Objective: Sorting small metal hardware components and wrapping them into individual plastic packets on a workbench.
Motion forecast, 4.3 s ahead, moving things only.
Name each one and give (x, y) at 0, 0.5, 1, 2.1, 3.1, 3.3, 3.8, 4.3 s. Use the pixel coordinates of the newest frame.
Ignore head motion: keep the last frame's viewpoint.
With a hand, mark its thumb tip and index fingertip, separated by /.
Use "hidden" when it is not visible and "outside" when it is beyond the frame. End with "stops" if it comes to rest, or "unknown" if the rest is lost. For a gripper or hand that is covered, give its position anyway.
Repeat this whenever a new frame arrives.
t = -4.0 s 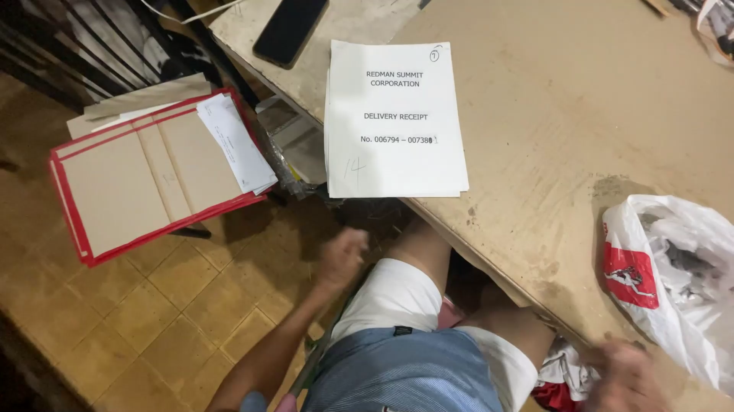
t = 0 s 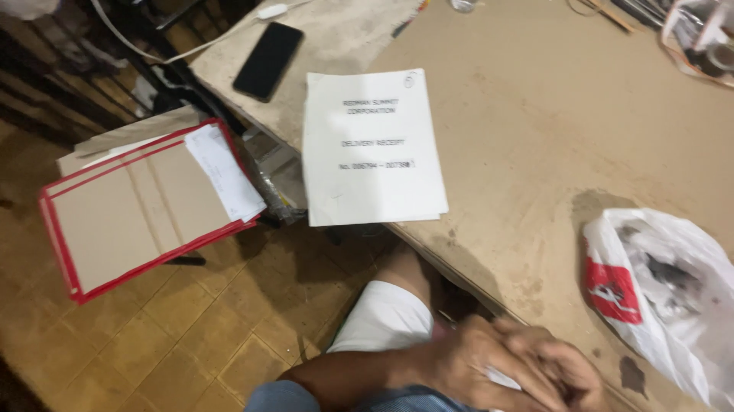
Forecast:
white plastic bag with red logo: (659, 295) (659, 295) (659, 295) (704, 284) (711, 289) (711, 289) (711, 289) (717, 287)
clear packet of metal parts: hidden hidden hidden hidden (645, 324) (631, 326) (565, 245) (568, 189)
left hand: (545, 411)/(557, 398) (534, 404)/(534, 400) (508, 369)/(513, 362) (617, 290)/(709, 239) (643, 323)/(658, 296) (630, 321)/(647, 299) (575, 247)/(580, 234) (660, 270)/(689, 263)
right hand: (546, 402)/(530, 342) outside/(491, 322) (533, 401)/(535, 323) outside (647, 334)/(661, 312) (636, 328)/(647, 312) (692, 328)/(701, 308) (679, 272)/(685, 257)

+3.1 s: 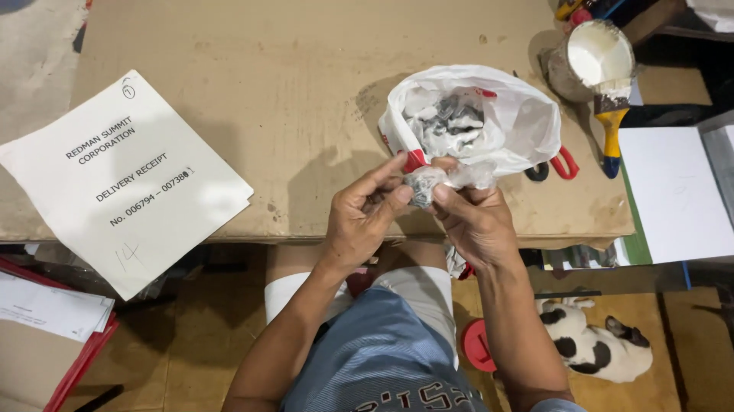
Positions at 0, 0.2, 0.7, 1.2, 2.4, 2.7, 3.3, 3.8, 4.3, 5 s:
white plastic bag with red logo: (468, 120) (468, 120) (468, 120) (474, 117) (446, 126) (443, 127) (442, 136) (450, 124) (461, 124) (461, 124)
clear packet of metal parts: (438, 181) (436, 187) (363, 155) (343, 100) stops
clear packet of metal parts: hidden hidden hidden hidden hidden hidden (410, 99) (413, 67) (417, 73) (420, 75)
left hand: (411, 189)/(410, 159) (407, 192)/(410, 165) (350, 157)/(351, 142) (439, 128)/(452, 109) (391, 102)/(409, 81) (395, 100)/(409, 86) (393, 114)/(396, 110) (403, 58)/(416, 56) (410, 55)/(423, 52) (399, 44)/(417, 48)
right hand: (436, 190)/(436, 166) (434, 188)/(435, 170) (465, 161)/(459, 143) (451, 121)/(448, 105) (436, 97)/(433, 89) (433, 106)/(431, 90) (450, 97)/(450, 109) (449, 84)/(447, 89) (422, 114)/(426, 69) (429, 110)/(433, 82)

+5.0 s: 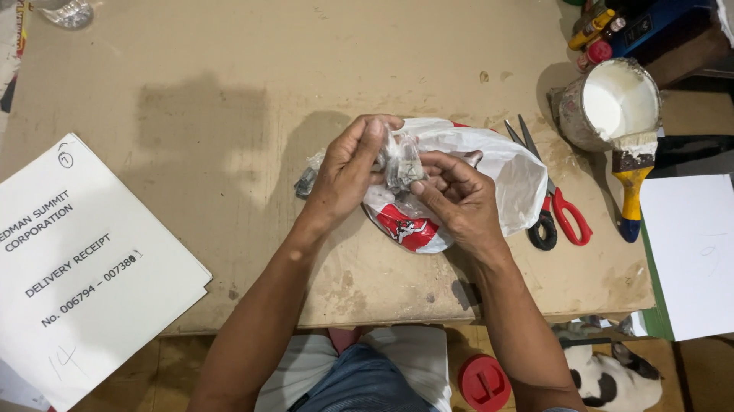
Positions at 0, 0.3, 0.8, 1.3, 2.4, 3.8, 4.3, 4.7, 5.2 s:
white plastic bag with red logo: (461, 177) (461, 177) (461, 177) (461, 177) (461, 177) (461, 177) (461, 177) (449, 192) (456, 218)
clear packet of metal parts: (309, 176) (309, 176) (309, 176) (309, 176) (309, 176) (309, 176) (309, 176) (330, 169) hidden
clear packet of metal parts: (400, 164) (404, 165) (396, 165) (305, 121) (296, 143) (296, 143) (296, 143) hidden hidden
clear packet of metal parts: hidden hidden hidden hidden (471, 209) (463, 207) (440, 189) (317, 130) (415, 106)
left hand: (375, 126)/(399, 123) (411, 157)/(419, 153) (400, 145)/(401, 136) (315, 111)/(306, 83) (436, 262)/(452, 206) (420, 202)/(445, 224) (409, 200)/(414, 195) (328, 174)/(311, 139) (416, 137)/(413, 102)
right hand: (415, 187)/(420, 155) (419, 187)/(425, 158) (417, 188)/(421, 159) (402, 242)/(403, 202) (493, 210)/(491, 199) (449, 206)/(460, 193) (442, 228)/(446, 205) (455, 263)/(453, 253) (481, 295)/(469, 287)

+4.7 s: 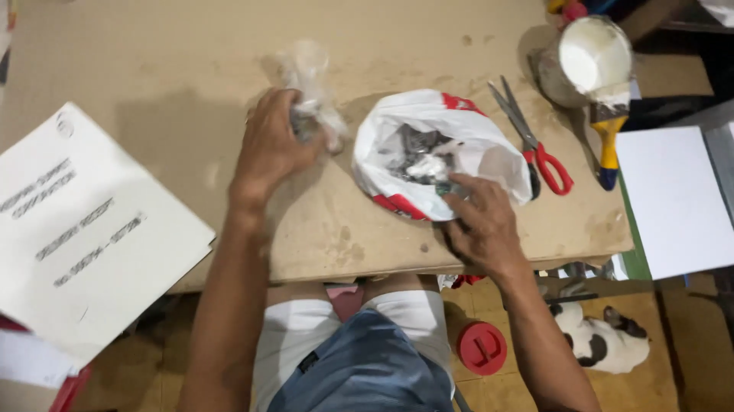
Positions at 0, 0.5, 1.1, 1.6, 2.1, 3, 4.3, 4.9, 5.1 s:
white plastic bag with red logo: (436, 152) (447, 172) (449, 193) (444, 192) (429, 188) (429, 188) (417, 183) (427, 178) (423, 178)
clear packet of metal parts: (306, 92) (402, 68) (442, 91) stops
green plastic packet: hidden hidden (438, 247) (428, 256) (452, 209) (436, 205) (482, 193) (502, 196) (485, 200)
left hand: (319, 133)/(301, 100) (401, 97)/(397, 64) (417, 250)/(419, 244) (410, 271)/(414, 266) (439, 261)/(424, 211) (424, 186)/(434, 179) (388, 224)/(394, 177) (369, 200)/(377, 187) (368, 192)/(375, 185)
right hand: (443, 212)/(442, 203) (468, 236)/(457, 230) (450, 275)/(449, 264) (443, 257)/(428, 235) (456, 219)/(450, 200) (434, 212)/(430, 206) (497, 201)/(485, 206) (517, 205)/(502, 211) (503, 209)/(487, 213)

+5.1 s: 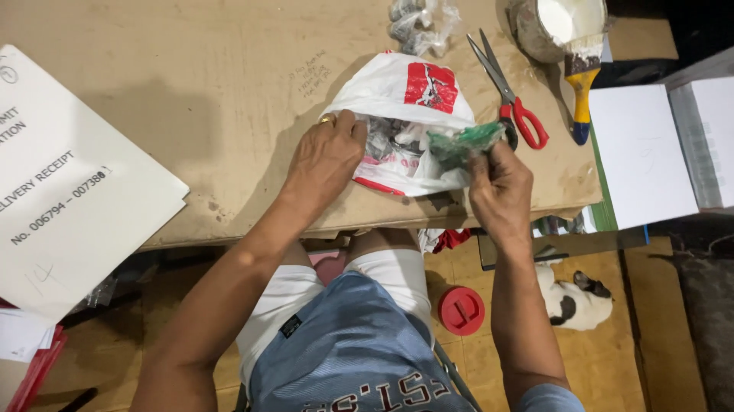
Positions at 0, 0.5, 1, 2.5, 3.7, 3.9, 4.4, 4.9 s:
white plastic bag with red logo: (404, 124) (407, 118) (407, 118) (407, 118) (407, 118) (407, 118) (433, 121) (431, 106)
green plastic packet: (464, 143) (462, 145) (445, 152) (449, 144) (449, 144) (449, 144) (449, 144) (450, 129)
clear packet of dark metal parts: hidden (329, 115) (334, 132) (328, 149) (347, 161) (389, 170) (521, 110) (497, 52)
left hand: (348, 141)/(355, 134) (311, 90)/(326, 90) (319, 117)/(333, 105) (335, 169)/(335, 129) (331, 152)/(349, 151) (376, 167)/(398, 147) (430, 99)/(445, 98) (416, 85)/(432, 92)
right hand: (482, 150)/(467, 154) (479, 150)/(465, 159) (467, 146)/(462, 138) (409, 169)/(414, 143) (348, 179)/(354, 137) (374, 185)/(380, 141) (499, 107)/(508, 93) (442, 143)/(457, 111)

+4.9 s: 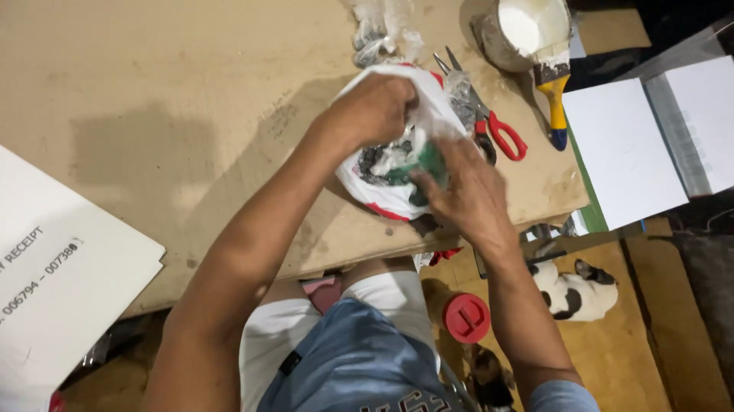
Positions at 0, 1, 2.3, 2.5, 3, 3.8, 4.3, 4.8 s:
green plastic packet: (422, 167) (548, 133) (516, 118) stops
twisted clear packet of metal parts: hidden hidden (409, 201) (410, 201) (396, 193) (402, 208) stops
left hand: (385, 123)/(402, 127) (381, 188)/(392, 170) (378, 207)/(388, 175) (382, 212)/(389, 173) (381, 204)/(378, 172) (379, 209)/(387, 188) (391, 222)/(387, 187) (391, 222)/(388, 196)
right hand: (417, 178)/(429, 144) (580, 115)/(575, 116) (392, 204)/(401, 185) (397, 206)/(409, 188) (396, 212)/(396, 177) (391, 212)/(402, 194) (400, 213)/(410, 195) (393, 220)/(401, 196)

